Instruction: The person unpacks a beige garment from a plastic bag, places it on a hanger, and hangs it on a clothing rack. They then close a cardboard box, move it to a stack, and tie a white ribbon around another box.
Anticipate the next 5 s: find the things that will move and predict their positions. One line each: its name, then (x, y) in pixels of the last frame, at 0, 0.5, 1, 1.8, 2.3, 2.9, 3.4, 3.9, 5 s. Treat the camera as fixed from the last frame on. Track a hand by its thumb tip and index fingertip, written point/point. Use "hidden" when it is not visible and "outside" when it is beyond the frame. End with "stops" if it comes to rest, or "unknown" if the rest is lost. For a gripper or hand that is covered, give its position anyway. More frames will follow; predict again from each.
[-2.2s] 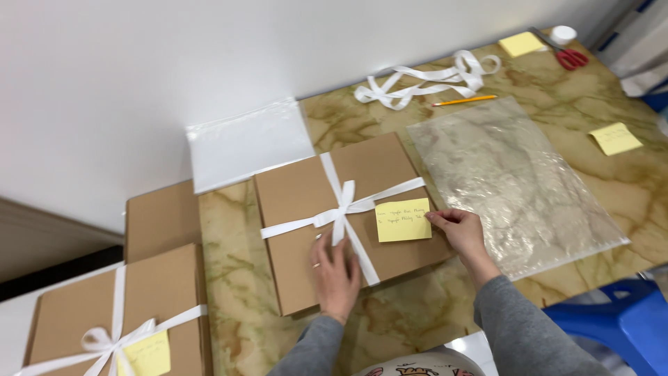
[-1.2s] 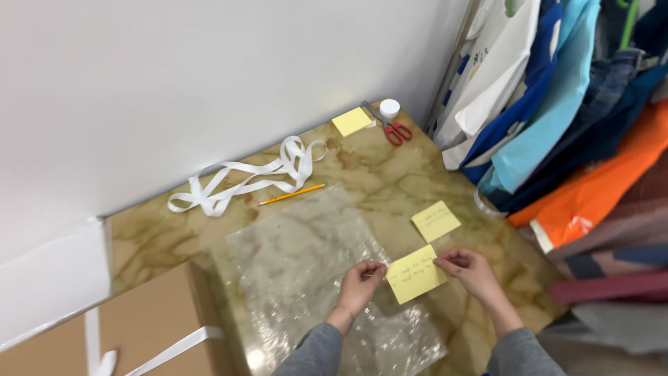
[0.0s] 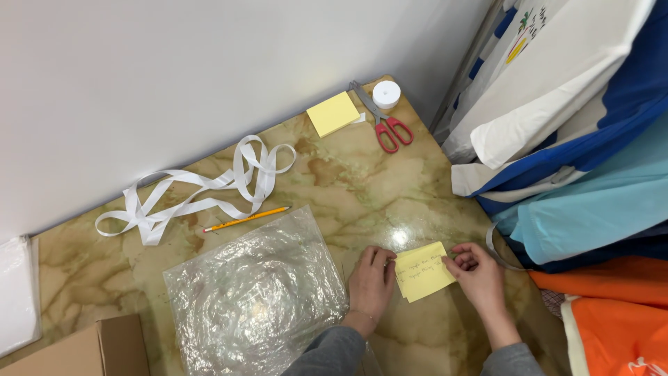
left hand: (391, 264)/(392, 259) (396, 263)/(391, 257) (392, 263)/(388, 262) (390, 264)/(388, 257) (317, 301)/(316, 286) outside outside outside outside
right hand: (444, 260)/(452, 257) (445, 261)/(453, 254) (444, 262)/(452, 254) (443, 266)/(442, 250) (438, 272)/(438, 259) outside outside outside outside

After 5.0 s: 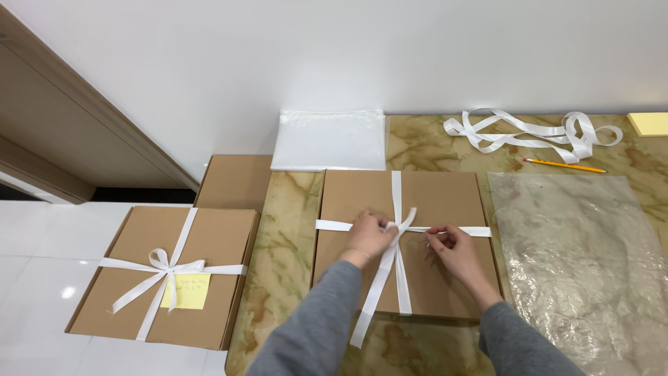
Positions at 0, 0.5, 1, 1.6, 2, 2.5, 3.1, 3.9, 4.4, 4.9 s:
left hand: (399, 228)/(387, 226) (362, 216)/(365, 211) (393, 234)/(389, 232) (396, 234)/(393, 231) (393, 234)/(389, 230) (390, 232)/(390, 232) (399, 231)/(395, 230) (398, 230)/(399, 228) (399, 239)/(396, 236) (397, 231)/(400, 229)
right hand: (426, 239)/(426, 233) (405, 236)/(407, 226) (401, 232)/(402, 223) (420, 225)/(425, 209) (419, 221)/(427, 208) (415, 221)/(421, 208) (423, 218)/(424, 208) stops

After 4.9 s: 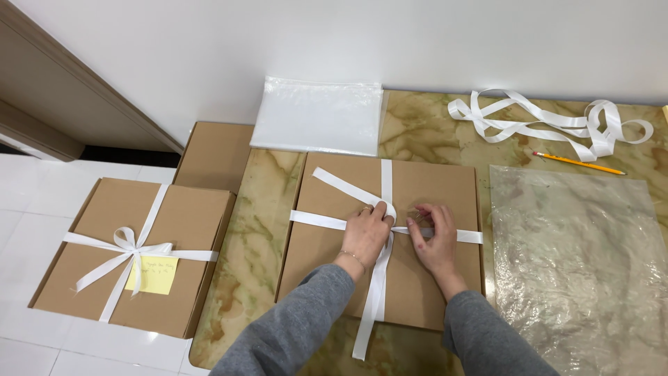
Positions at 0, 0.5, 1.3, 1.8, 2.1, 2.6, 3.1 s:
left hand: (383, 227)/(385, 225) (383, 226)/(380, 225) (382, 227)/(376, 226) (382, 228)/(378, 227) (388, 230)/(385, 226) (389, 216)/(383, 216) (354, 173)/(366, 172)
right hand: (408, 219)/(416, 208) (389, 233)/(393, 224) (388, 234)/(391, 223) (402, 238)/(410, 223) (399, 238)/(401, 225) (393, 226)/(396, 215) (393, 228)/(402, 214)

